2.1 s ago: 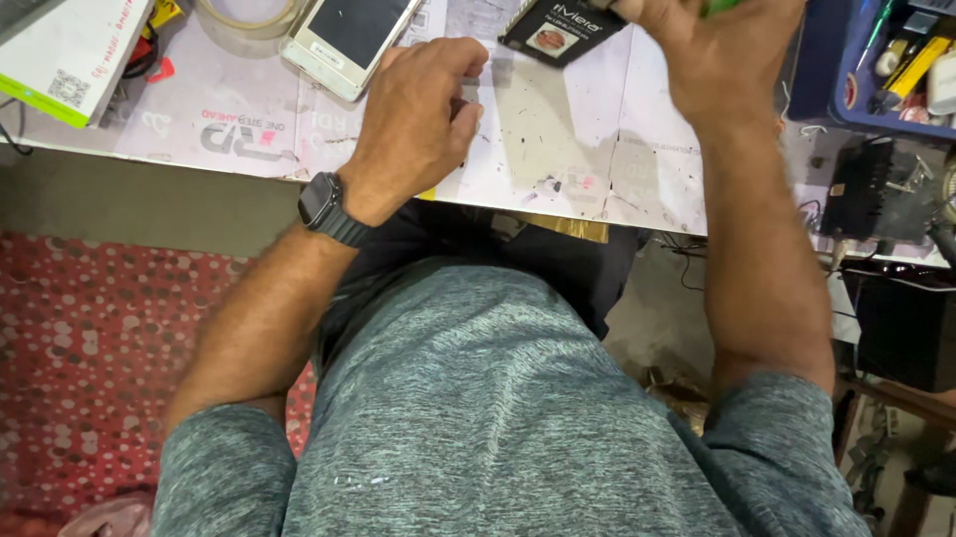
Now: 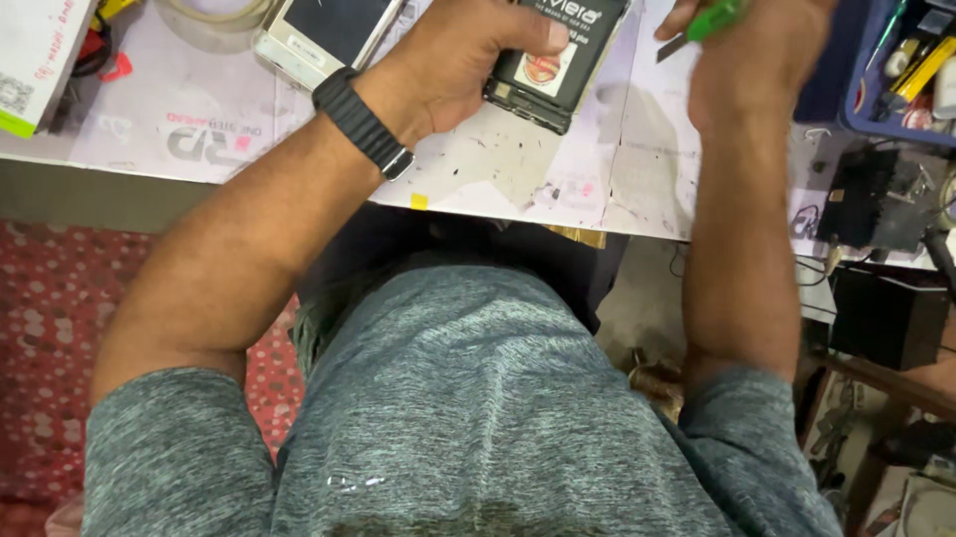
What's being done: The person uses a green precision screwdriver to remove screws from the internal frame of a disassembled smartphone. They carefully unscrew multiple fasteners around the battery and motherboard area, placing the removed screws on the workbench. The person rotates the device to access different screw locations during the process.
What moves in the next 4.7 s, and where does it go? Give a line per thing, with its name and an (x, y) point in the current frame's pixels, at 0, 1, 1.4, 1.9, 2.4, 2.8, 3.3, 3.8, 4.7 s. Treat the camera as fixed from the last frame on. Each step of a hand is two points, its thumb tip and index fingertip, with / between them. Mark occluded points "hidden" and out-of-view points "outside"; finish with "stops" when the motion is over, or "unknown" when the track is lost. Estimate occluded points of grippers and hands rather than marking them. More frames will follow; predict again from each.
disassembled black smartphone with battery: (560, 42) outside outside outside outside outside outside outside outside
green utility knife: (720, 15) (749, 32) (742, 24) (746, 20) (741, 19) (735, 20) (796, 28) (795, 66) (792, 29)
left hand: (559, 34)/(571, 24) outside outside outside outside outside outside outside outside
right hand: outside (631, 65)/(651, 41) (631, 63)/(646, 39) (634, 60)/(651, 34) (635, 60)/(649, 38) (630, 62)/(644, 50) (685, 42)/(710, 9) (680, 54)/(693, 35) (698, 36)/(695, 44)

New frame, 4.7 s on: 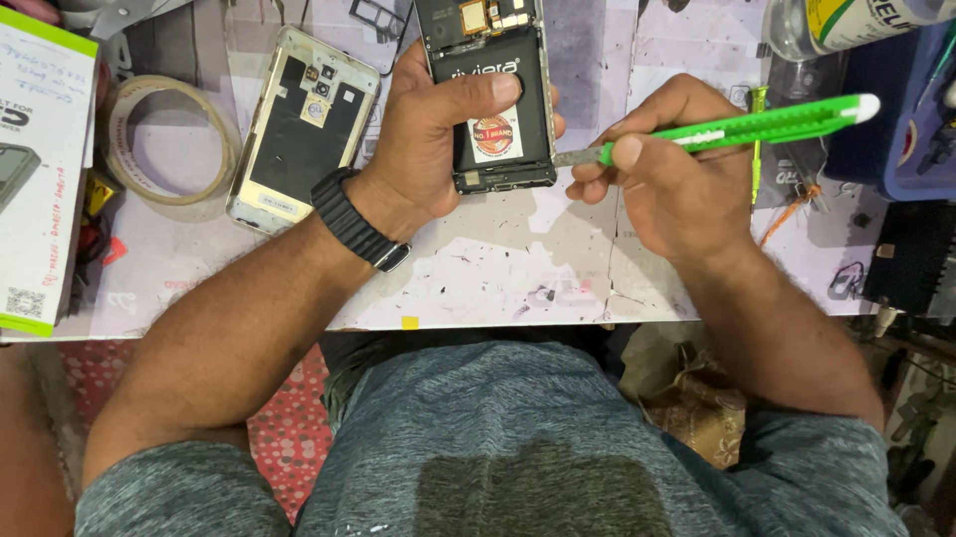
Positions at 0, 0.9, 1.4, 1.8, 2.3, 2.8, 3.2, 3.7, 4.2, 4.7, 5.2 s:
disassembled black smartphone with battery: (490, 82) (486, 82) (489, 82) (486, 81) (485, 71) (484, 71) (485, 75) (491, 78) (494, 81) (488, 74) (517, 134)
green utility knife: (732, 131) (698, 115) (685, 116) (680, 115) (710, 124) (713, 144) (704, 175) (706, 191) (673, 115) (624, 124) (624, 124)
green precision screwdriver: (757, 158) (757, 158) (757, 158) (757, 158) (757, 158) (757, 158) (757, 158) (757, 158) (734, 130) (718, 112) (663, 197)
left hand: (512, 89)/(527, 61) (512, 82)/(520, 58) (520, 81)/(527, 63) (519, 81)/(526, 63) (511, 69)/(518, 47) (510, 70)/(511, 43) (509, 75)/(505, 46) (509, 81)/(511, 56) (517, 81)/(514, 60) (504, 75)/(498, 44) (516, 110)/(502, 122)
right hand: (631, 143)/(632, 148) (631, 120)/(626, 135) (627, 117)/(627, 122) (625, 115)/(624, 126) (630, 126)/(633, 126) (613, 146)/(621, 137) (602, 159)/(613, 143) (611, 158)/(629, 137) (608, 81)/(624, 65) (719, 130)/(731, 92) (668, 187)/(666, 174)

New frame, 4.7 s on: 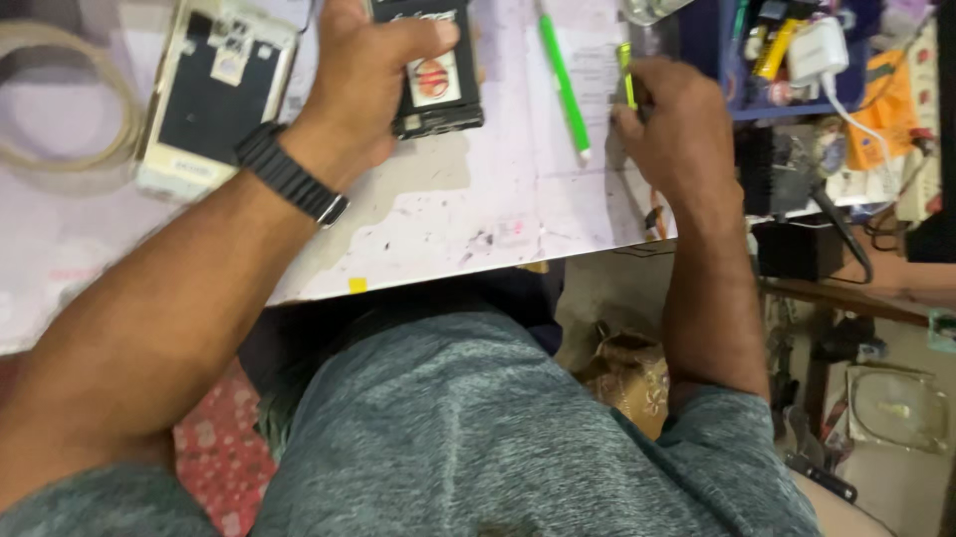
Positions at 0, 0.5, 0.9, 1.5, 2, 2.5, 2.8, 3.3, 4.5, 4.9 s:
disassembled black smartphone with battery: (427, 37) (454, 107) (459, 117) (446, 122) stops
green precision screwdriver: (629, 87) (606, 136) (530, 158) (523, 159) (513, 158) (458, 195) (464, 192) (460, 193) (467, 181) (490, 167)
left hand: (443, 37)/(435, 8) (452, 82)/(439, 96) (461, 109)/(423, 106) (409, 203)/(389, 159) (418, 196)/(389, 158) stops
right hand: (630, 105)/(637, 70) (601, 132)/(597, 124) (526, 161)/(586, 113) (514, 166)/(574, 131) (503, 164)/(556, 127) (473, 208)/(468, 184) (476, 199)/(479, 188) (467, 193)/(465, 180) (468, 186)/(469, 157) (500, 172)/(507, 131)

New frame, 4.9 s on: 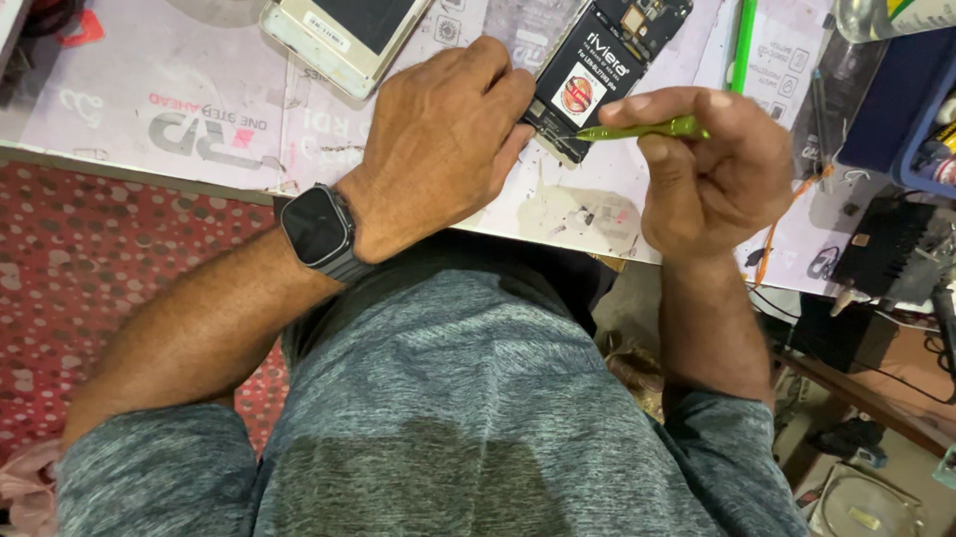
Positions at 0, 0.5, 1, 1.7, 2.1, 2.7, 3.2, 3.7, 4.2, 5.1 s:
disassembled black smartphone with battery: (602, 60) (608, 62) (608, 61) (602, 63) (599, 84) (607, 85) stops
green precision screwdriver: (642, 130) (629, 122) (630, 124) (592, 142) (676, 145) (624, 184) (597, 209) (589, 212) (599, 213) (605, 225)
left hand: (528, 136)/(525, 88) (532, 140)/(518, 96) (531, 140)/(520, 93) (516, 129)/(534, 85) (525, 141)/(532, 128) (529, 153)/(527, 142) (529, 152)/(523, 135) (539, 154)/(545, 130) (542, 153)/(542, 126) (513, 131)/(538, 107)
right hand: (654, 138)/(708, 93) (639, 119)/(696, 88) (643, 123)/(700, 95) (590, 145)/(636, 123) (692, 145)/(742, 110) (583, 179)/(602, 148) (582, 169)/(591, 149) (584, 168)/(594, 144) (584, 168)/(597, 146) (588, 173)/(604, 153)

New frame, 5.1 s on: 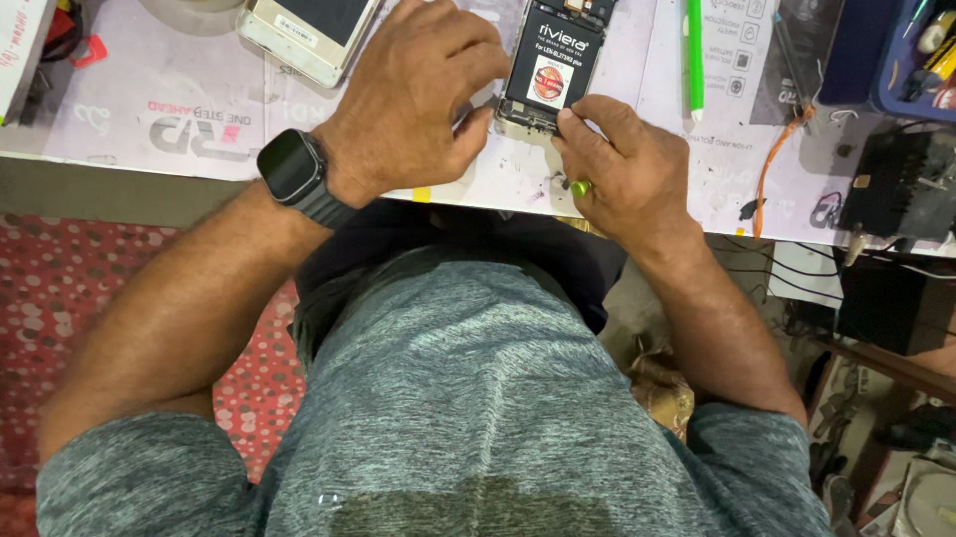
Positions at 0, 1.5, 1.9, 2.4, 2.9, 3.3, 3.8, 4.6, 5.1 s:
green precision screwdriver: (580, 188) (591, 177) (590, 180) (592, 176) (598, 179) (597, 179) (599, 182) (615, 167) (689, 161)
left hand: (478, 107)/(494, 78) (506, 123)/(497, 102) (516, 140)/(516, 94) (519, 130)/(510, 100) (515, 124)/(525, 81) (513, 124)/(514, 91) (507, 121)/(514, 95) (498, 131)/(508, 102) (489, 131)/(498, 108)
right hand: (558, 143)/(565, 117) (563, 148)/(571, 126) (563, 143)/(572, 125) (562, 138)/(574, 121) (565, 141)/(593, 95) (561, 144)/(585, 115) (589, 143)/(595, 118) (600, 144)/(620, 111) (734, 182)/(701, 139)

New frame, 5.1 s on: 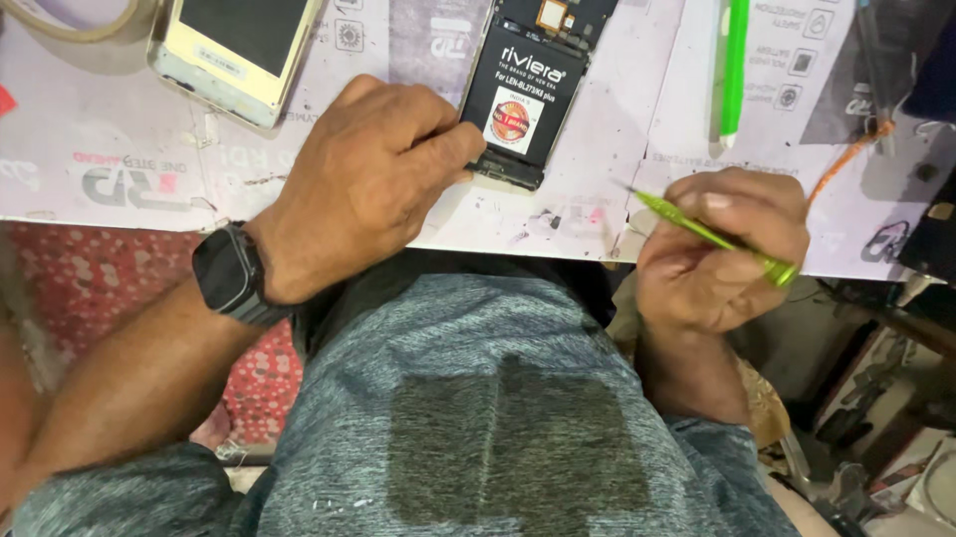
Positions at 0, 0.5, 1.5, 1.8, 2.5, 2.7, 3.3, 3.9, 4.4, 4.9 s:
disassembled black smartphone with battery: (532, 78) (534, 77) (523, 109) (529, 103) (511, 86) (499, 82) (478, 86) (481, 79) (475, 82) (467, 84)
green precision screwdriver: (705, 231) (651, 182) (626, 233) (638, 233) (679, 164) (673, 145) (644, 187) (608, 128) (603, 246) (545, 261)
left hand: (461, 170)/(469, 147) (456, 170)/(479, 145) (447, 198)/(471, 170) (453, 196)/(475, 166) (457, 165)/(452, 136) (455, 156)/(443, 132) (445, 154)/(436, 130) (442, 145)/(433, 121) (436, 148)/(424, 132) (442, 149)/(434, 130)
right hand: (757, 274)/(727, 200) (667, 188)/(669, 163) (625, 245)/(643, 221) (634, 244)/(651, 220) (709, 179)/(711, 138) (707, 154)/(706, 125) (680, 203)/(684, 164) (570, 142)/(572, 136) (617, 260)/(606, 229) (530, 262)/(549, 250)

